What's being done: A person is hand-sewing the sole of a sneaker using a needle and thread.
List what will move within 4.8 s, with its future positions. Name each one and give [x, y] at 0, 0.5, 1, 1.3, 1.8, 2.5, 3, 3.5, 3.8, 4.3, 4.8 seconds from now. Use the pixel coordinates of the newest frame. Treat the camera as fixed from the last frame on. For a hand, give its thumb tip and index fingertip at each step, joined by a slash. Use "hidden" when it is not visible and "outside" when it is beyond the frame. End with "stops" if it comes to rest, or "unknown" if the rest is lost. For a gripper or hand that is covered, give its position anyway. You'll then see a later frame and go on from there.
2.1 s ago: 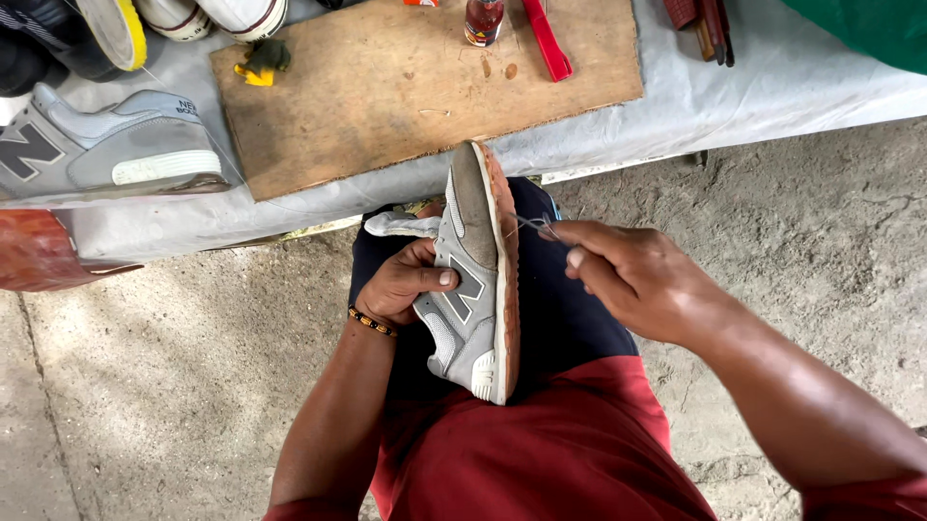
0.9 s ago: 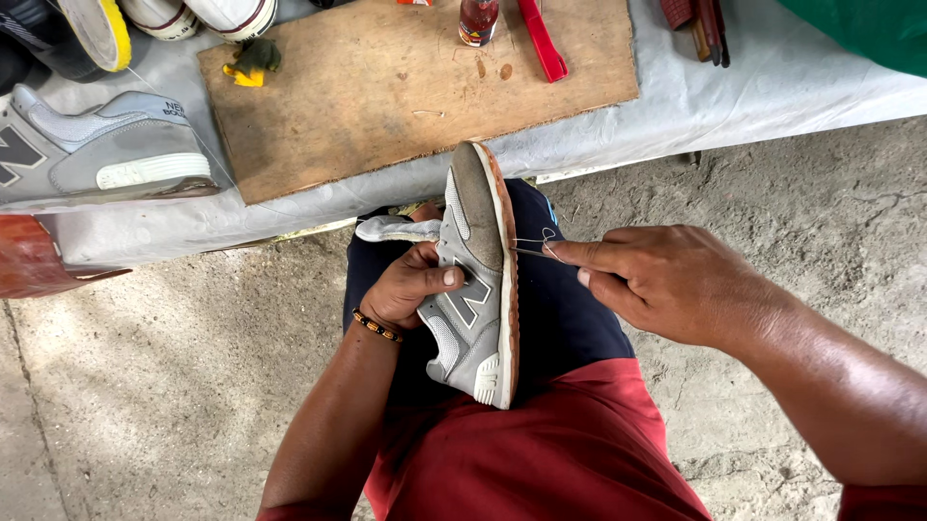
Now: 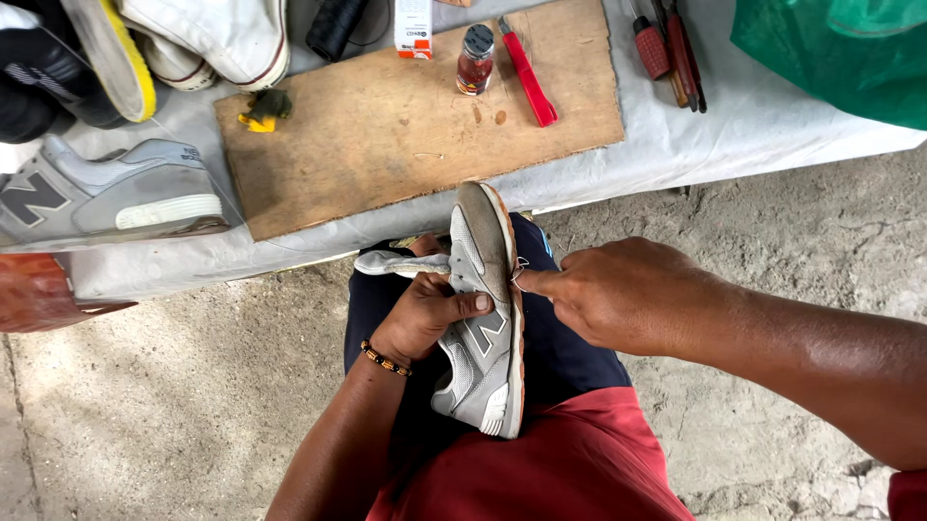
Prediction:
grey New Balance sneaker with brown toe: [485, 316] [474, 313] [473, 320] [473, 319] [472, 313] [474, 314] [470, 313] stops
stitching awl with wooden handle: [556, 288] [573, 280] [573, 280] [567, 279] [532, 283] [530, 282] [567, 277] [605, 297] [547, 293] [546, 290] [576, 288]
white sewing thread: [519, 268] [532, 259] [530, 267] [529, 270] [518, 268] [527, 268] [534, 268] [542, 267] [525, 267] [514, 273] [523, 279]
left hand: [498, 301]/[499, 293] [420, 280]/[434, 249] [381, 315]/[386, 312] [346, 323]/[362, 331] [458, 298]/[469, 304] [464, 296]/[472, 295] [458, 293]/[465, 294] [458, 293]/[456, 297] [469, 293]/[455, 307] [395, 283]/[383, 307] [392, 286]/[381, 314]
right hand: [560, 298]/[520, 281] [563, 286]/[536, 237] [562, 288]/[553, 254] [561, 289]/[556, 263] [532, 291]/[544, 288] [519, 279]/[553, 287] [516, 288]/[585, 289] [590, 262]/[582, 289] [510, 313]/[528, 292] [522, 296]/[522, 281] [550, 281]/[530, 277]

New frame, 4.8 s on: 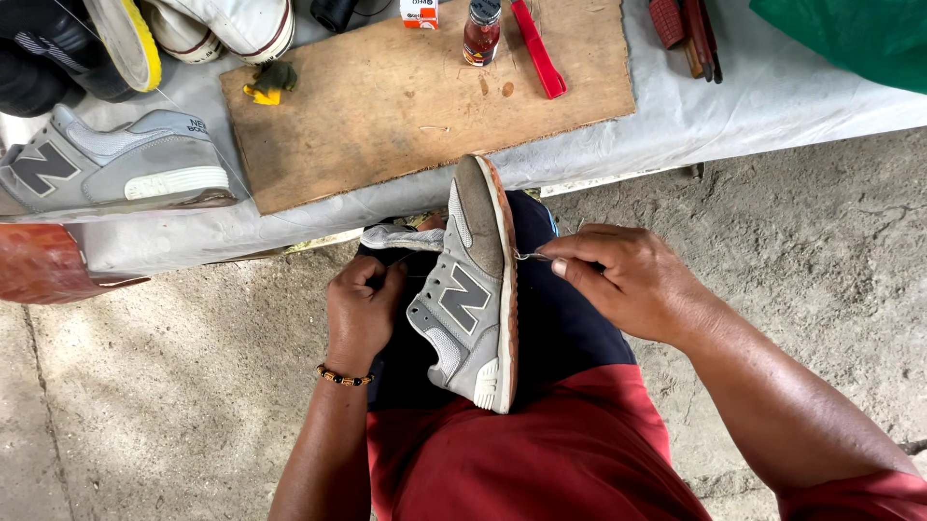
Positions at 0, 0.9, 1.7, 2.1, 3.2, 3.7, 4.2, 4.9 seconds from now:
stitching awl with wooden handle: [582, 263] [618, 284] [578, 285] [567, 258] [542, 261] [566, 235] [574, 289] [570, 286]
white sewing thread: [529, 256] [547, 243] [531, 255] [532, 248] [523, 262] [531, 207] [529, 257] [525, 256]
left hand: [398, 264]/[387, 292] [387, 268]/[375, 297] [416, 268]/[432, 265] [419, 260]/[443, 261] [382, 261]/[368, 288] [464, 299]/[473, 273] [454, 304]/[465, 271] [465, 304]/[474, 279]
right hand: [555, 256]/[536, 253] [604, 252]/[573, 265] [544, 260]/[540, 267] [528, 268]/[528, 226] [500, 274]/[538, 274] [556, 239]/[543, 217] [575, 295]/[550, 269] [578, 290]/[543, 272]

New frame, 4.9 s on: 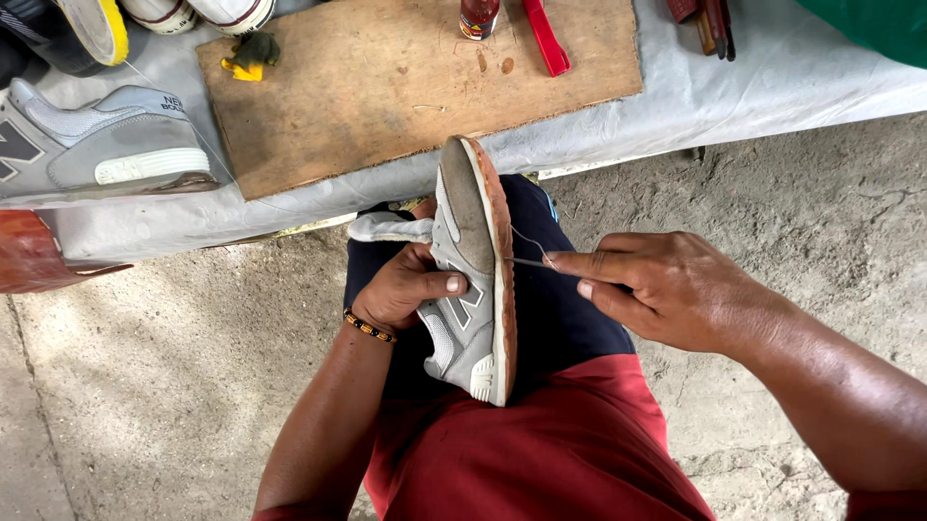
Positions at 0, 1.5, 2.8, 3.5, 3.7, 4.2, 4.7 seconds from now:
grey New Balance sneaker with brown toe: [471, 275] [482, 277] [488, 289] stops
stitching awl with wooden handle: [577, 274] [557, 259] [580, 256] [547, 251] [552, 256] stops
white sewing thread: [530, 242] [516, 240] [421, 285] [407, 262] [403, 256] [425, 288] [423, 281]
left hand: [465, 290]/[475, 264] [491, 274]/[493, 255] [396, 290]/[404, 285] [475, 275]/[479, 280] [476, 267]/[481, 273] [401, 295]/[406, 296] [439, 272]/[443, 268]
right hand: [586, 278]/[549, 258] [560, 279]/[521, 249] [573, 260]/[539, 242] [536, 254]/[538, 254] [539, 251]/[540, 256] [542, 249]/[545, 261] [539, 257]/[549, 261]

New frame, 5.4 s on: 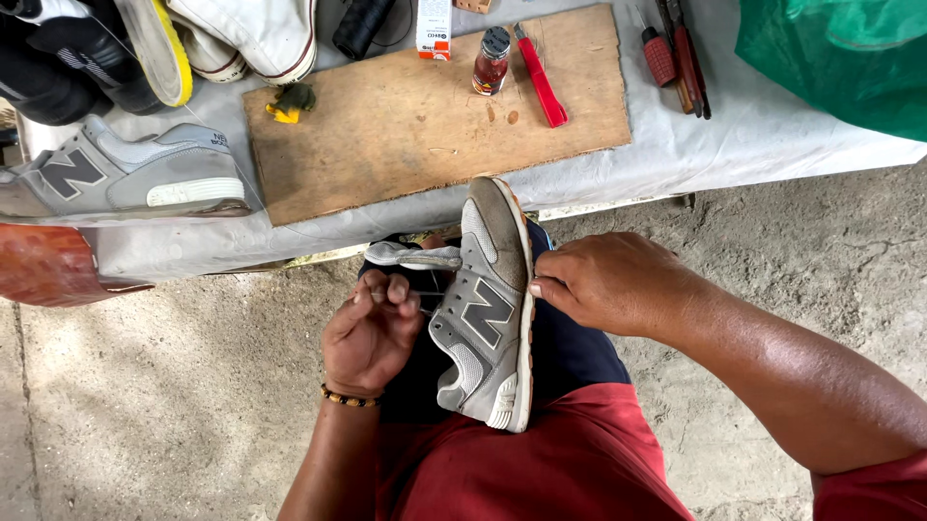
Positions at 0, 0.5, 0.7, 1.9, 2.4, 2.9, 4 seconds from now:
stitching awl with wooden handle: [550, 279] [552, 280] [552, 274] [556, 274] [568, 280] [583, 279] [560, 271]
white sewing thread: [429, 297] [510, 274] [536, 267] [537, 261] [531, 265] [532, 271] [528, 207]
left hand: [367, 292]/[380, 299] [476, 297]/[488, 290] [477, 296]/[486, 301] [475, 298]/[455, 310] [415, 283]/[397, 309] [414, 285]/[400, 310] [339, 291]/[344, 314]
right hand: [539, 278]/[543, 290] [536, 279]/[543, 288] [537, 275]/[555, 287] [515, 305]/[542, 285] [548, 285]/[542, 274] [564, 272]/[553, 266] [540, 271]/[529, 239]

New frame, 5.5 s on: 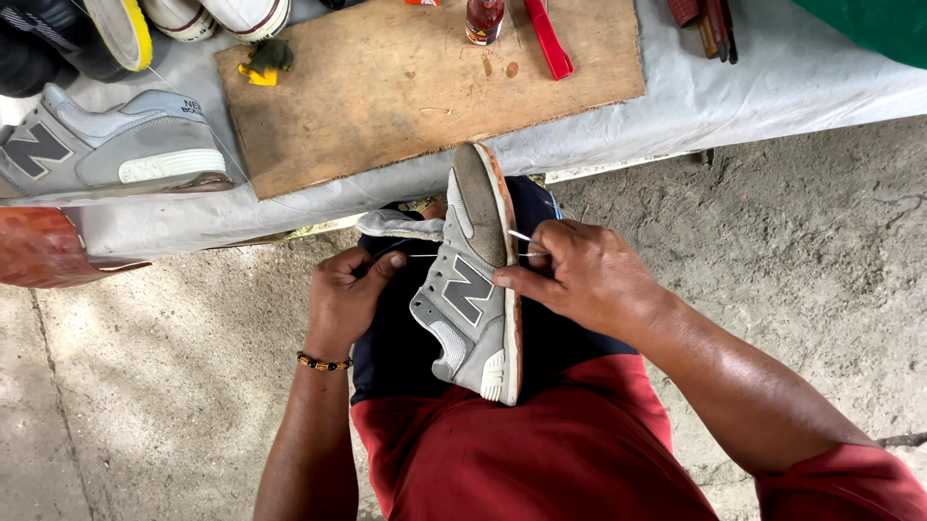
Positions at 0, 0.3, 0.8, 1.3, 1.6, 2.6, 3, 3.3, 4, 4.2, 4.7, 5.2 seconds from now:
grey New Balance sneaker with brown toe: [475, 279] [475, 281] [476, 278] [475, 278] [475, 278] [489, 280] [483, 275] [486, 277] [501, 289] stops
stitching awl with wooden handle: [542, 247] [579, 251] [577, 257] [575, 286] [573, 286] [574, 272] [564, 268] [555, 267] [589, 253] [591, 254] [560, 254] [569, 252]
white sewing thread: [527, 255] [537, 232] [534, 219] [524, 242] [523, 242] [532, 246] [524, 240] [524, 237] [549, 243] [550, 244] [403, 248] [434, 257]
left hand: [396, 252]/[380, 276] [436, 270]/[445, 262] [460, 292]/[469, 269] [457, 295]/[468, 267] [460, 296]/[469, 269] [504, 286]/[503, 273] [501, 278]/[503, 265] [505, 274]/[500, 268] [433, 286]/[443, 273] [422, 305]/[427, 300] [484, 269]/[493, 267] [491, 273]/[497, 270]
right hand: [499, 276]/[540, 264] [570, 212]/[568, 194] [585, 269]/[558, 235] [577, 290]/[546, 266] [577, 291]/[544, 267] [588, 290]/[541, 263] [573, 283]/[525, 261] [559, 269]/[522, 262] [592, 250]/[558, 245] [595, 253]/[567, 245] [545, 256]/[557, 265] [544, 252]/[584, 262]

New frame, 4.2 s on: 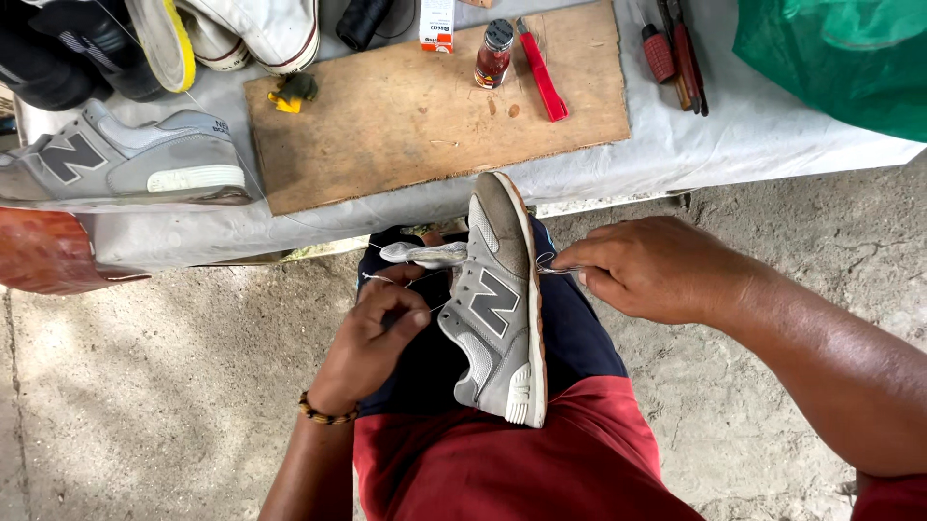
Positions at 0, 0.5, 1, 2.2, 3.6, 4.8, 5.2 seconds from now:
stitching awl with wooden handle: [582, 271] [554, 271] [562, 270] [562, 273] [593, 275] [605, 302] [548, 271]
white sewing thread: [545, 262] [405, 265] [433, 274] [542, 260] [538, 262] [552, 270] [529, 269]
left hand: [423, 316]/[427, 313] [481, 286]/[489, 285] [487, 291]/[493, 289] [478, 283]/[471, 291] [391, 287]/[369, 317] [458, 271]/[458, 295] [434, 277]/[430, 299]
right hand: [586, 269]/[560, 262] [540, 271]/[550, 282] [539, 268]/[576, 280] [516, 299]/[548, 290] [574, 278]/[556, 272] [618, 247]/[601, 278] [505, 290]/[541, 272]

